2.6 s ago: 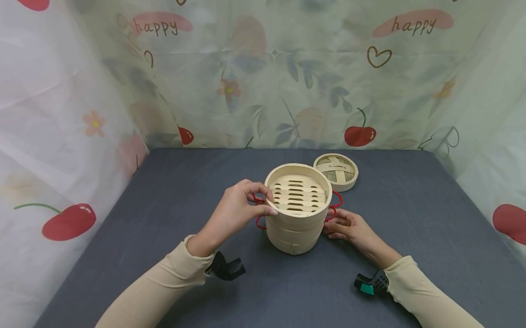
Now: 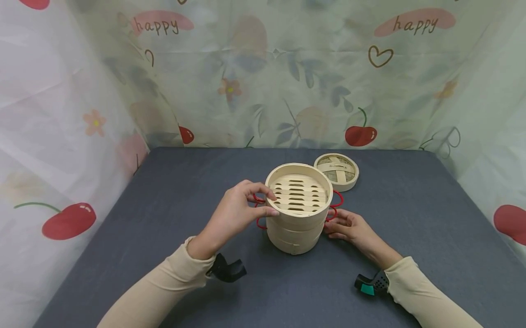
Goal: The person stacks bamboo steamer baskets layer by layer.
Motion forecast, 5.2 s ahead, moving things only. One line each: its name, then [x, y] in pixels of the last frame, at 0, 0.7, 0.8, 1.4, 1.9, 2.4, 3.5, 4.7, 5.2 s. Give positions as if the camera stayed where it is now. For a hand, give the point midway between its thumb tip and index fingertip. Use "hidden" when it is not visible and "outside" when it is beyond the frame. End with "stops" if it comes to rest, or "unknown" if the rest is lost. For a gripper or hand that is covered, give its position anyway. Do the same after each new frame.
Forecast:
left hand: [276, 206] [256, 188] [253, 186] [251, 206] [264, 221] [268, 225] stops
right hand: [323, 217] [323, 217] [323, 217] [323, 217] [323, 216] [323, 216] [347, 177] [339, 161] [337, 164]

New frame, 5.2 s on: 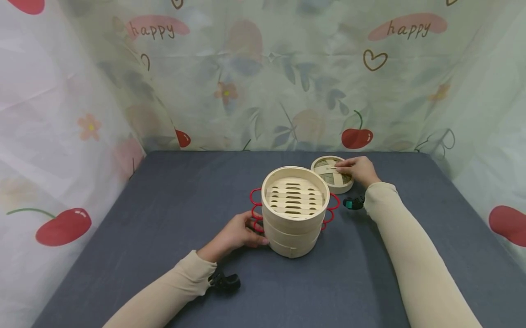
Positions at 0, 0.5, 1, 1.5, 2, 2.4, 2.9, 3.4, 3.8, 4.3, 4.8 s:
woven bamboo steamer lid: [332, 172] [332, 173] [331, 173] [337, 160] [338, 145] [326, 151] [310, 166] [298, 178] [296, 182] stops
right hand: [334, 166] [334, 168] [333, 168] [341, 153] [343, 137] [332, 142] [315, 156] [303, 168] [300, 171] stops

